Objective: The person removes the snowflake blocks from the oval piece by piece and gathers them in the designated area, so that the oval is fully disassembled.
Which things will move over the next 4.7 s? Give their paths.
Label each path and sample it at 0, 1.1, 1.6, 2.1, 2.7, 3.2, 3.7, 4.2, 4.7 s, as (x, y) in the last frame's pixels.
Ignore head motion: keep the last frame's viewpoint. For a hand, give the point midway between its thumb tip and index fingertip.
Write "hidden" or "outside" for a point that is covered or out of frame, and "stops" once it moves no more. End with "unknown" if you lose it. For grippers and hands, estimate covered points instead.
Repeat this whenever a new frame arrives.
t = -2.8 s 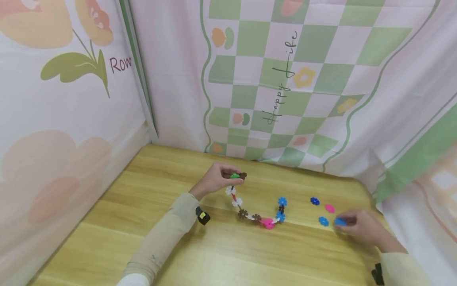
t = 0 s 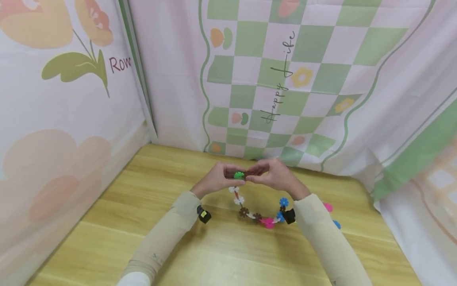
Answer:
brown snowflake block: (248, 173) (253, 171) (256, 170) (255, 169) (255, 169) (255, 169) (258, 168) (275, 162) (328, 183)
green snowflake block: (239, 176) (245, 173) (247, 171) (247, 171) (247, 170) (248, 170) (251, 170) (245, 169) (244, 169)
white snowflake block: (233, 188) (238, 186) hidden hidden (240, 183) (239, 182) (242, 181) (237, 181) (235, 181)
right hand: (257, 177) (258, 175) (261, 174) (261, 173) (261, 172) (262, 173) (265, 172) (284, 164) (337, 185)

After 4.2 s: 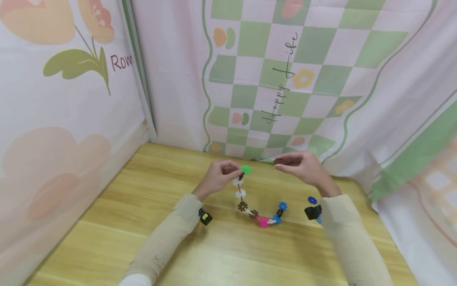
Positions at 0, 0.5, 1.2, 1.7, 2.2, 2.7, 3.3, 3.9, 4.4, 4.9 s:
curved chain of snowflake blocks: (248, 211) (247, 211) (246, 211) (246, 211) (246, 211) (246, 211) (246, 211) (246, 213) (248, 211) (238, 208)
brown snowflake block: (278, 162) (330, 184) (343, 211) (343, 215) stops
white snowflake block: (238, 181) (236, 181) (235, 181) (235, 181) (236, 181) (238, 181) (238, 181) (238, 183) (240, 179) (235, 171)
right hand: (285, 165) (337, 186) (349, 213) (348, 217) (350, 211) (318, 186) (268, 171) (256, 175) (258, 172) (258, 169)

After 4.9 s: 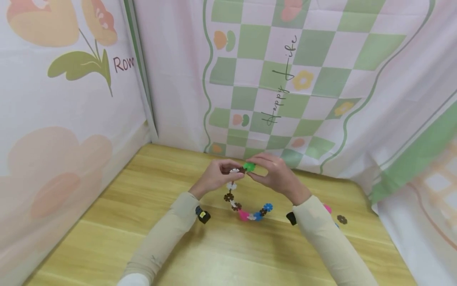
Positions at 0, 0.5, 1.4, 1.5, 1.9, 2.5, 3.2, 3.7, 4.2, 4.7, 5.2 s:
curved chain of snowflake blocks: (238, 208) (235, 207) (236, 208) (236, 207) (236, 207) (236, 210) (238, 211) (229, 209) stops
green snowflake block: (249, 167) (249, 170) (252, 174) (253, 174) (253, 175) (251, 173) (251, 175) (251, 176) (279, 163) (322, 181) (313, 206)
brown snowflake block: (242, 170) (242, 173) (244, 174) (245, 175) (245, 175) (243, 174) (243, 173) (244, 175) (227, 172) stops
white snowflake block: (235, 172) (235, 174) (237, 175) (238, 175) (237, 176) (236, 174) (236, 174) (236, 175) (220, 173) (218, 176) (220, 177)
left hand: (253, 172) (254, 175) (255, 177) (256, 177) (255, 178) (254, 176) (256, 175) (257, 176) (240, 174) stops
right hand: (257, 169) (261, 167) (260, 173) (260, 173) (261, 175) (257, 175) (257, 176) (258, 177) (284, 163) (325, 183) (317, 206)

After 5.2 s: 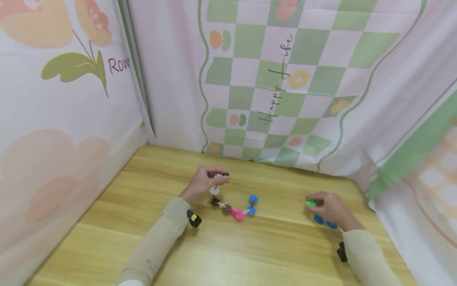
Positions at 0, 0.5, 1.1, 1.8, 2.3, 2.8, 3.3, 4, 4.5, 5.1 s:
green snowflake block: (311, 203) (305, 207) stops
brown snowflake block: (225, 174) (226, 174) (233, 177) (240, 182) (243, 181) (247, 181) (249, 182) (254, 181) (291, 180) (295, 194)
white snowflake block: (218, 176) (219, 176) (226, 179) (233, 182) (235, 183) (239, 182) (241, 184) (246, 182) (232, 179) (233, 181)
left hand: (238, 176) (238, 176) (245, 180) (248, 180) (249, 181) (249, 183) (249, 185) (253, 184) (240, 181) (241, 183)
right hand: (315, 204) (309, 209) (303, 197) (253, 182) (248, 184) (253, 182) (254, 185) (261, 184) (296, 182) (300, 198)

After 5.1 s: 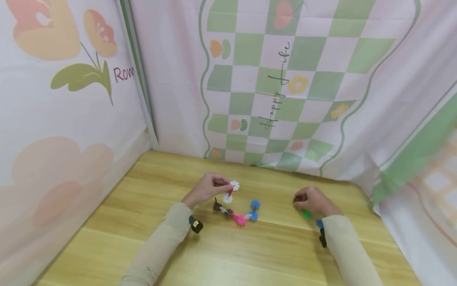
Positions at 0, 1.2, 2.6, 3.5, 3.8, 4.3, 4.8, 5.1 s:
white snowflake block: (234, 186) (241, 189) (248, 192) (277, 172) (295, 175) (302, 186) (299, 191) (299, 193)
left hand: (242, 188) (249, 191) (255, 197) (249, 196) stops
right hand: (303, 203) (287, 190) (256, 194) (287, 173) (304, 177) (309, 188) (307, 194) (305, 183)

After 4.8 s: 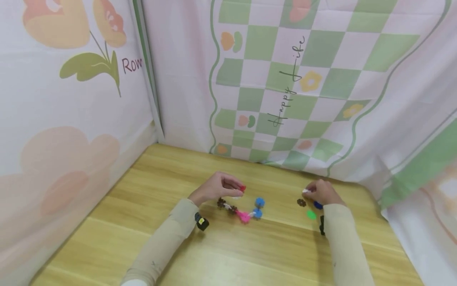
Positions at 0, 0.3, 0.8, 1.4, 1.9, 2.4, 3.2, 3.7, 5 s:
left hand: (253, 191) (254, 191) (261, 195) (261, 196) (262, 197) (261, 192) (261, 194) (262, 197) (258, 203)
right hand: (313, 194) (311, 183) (279, 185) (261, 196) (261, 196) (260, 197) (260, 198) (264, 201) (260, 203)

